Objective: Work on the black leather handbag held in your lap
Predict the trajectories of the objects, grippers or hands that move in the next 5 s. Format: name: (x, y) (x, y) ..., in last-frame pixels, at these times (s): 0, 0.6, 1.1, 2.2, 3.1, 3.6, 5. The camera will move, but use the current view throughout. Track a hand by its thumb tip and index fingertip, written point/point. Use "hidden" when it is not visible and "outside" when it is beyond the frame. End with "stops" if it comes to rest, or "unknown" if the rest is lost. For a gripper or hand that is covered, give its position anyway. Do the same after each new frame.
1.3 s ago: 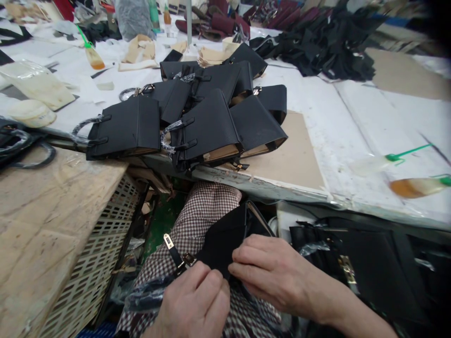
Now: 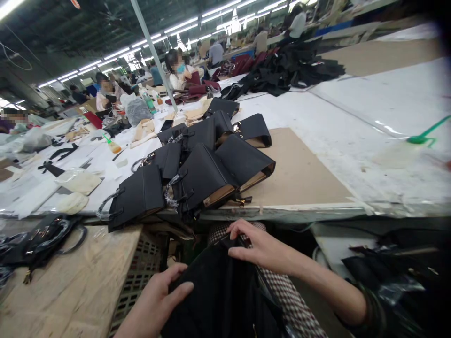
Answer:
black leather handbag: (218, 296) (231, 308) (233, 318) (252, 283) (250, 286) (247, 285) (252, 281)
left hand: (194, 281)/(197, 274) (213, 295)/(216, 279) (207, 294)/(218, 246) (249, 238)/(241, 244) (250, 239)/(241, 242) (250, 240)/(242, 242) (246, 240)/(237, 242)
right hand: (231, 251)/(231, 240) (286, 314)/(262, 271) (308, 335)/(273, 296) (293, 272)/(280, 264) (292, 265)/(286, 276) (265, 256)/(273, 264) (258, 249)/(252, 251)

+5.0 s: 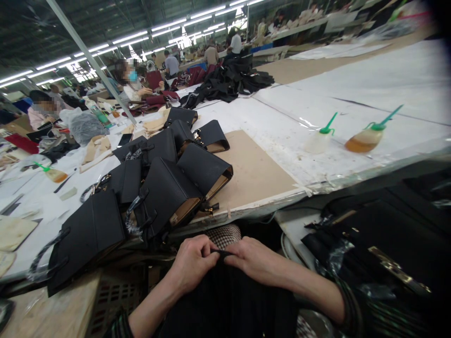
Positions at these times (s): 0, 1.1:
black leather handbag: (225, 300) outside
left hand: (216, 254)/(206, 261) outside
right hand: (228, 260)/(224, 264) (244, 309)/(221, 314)

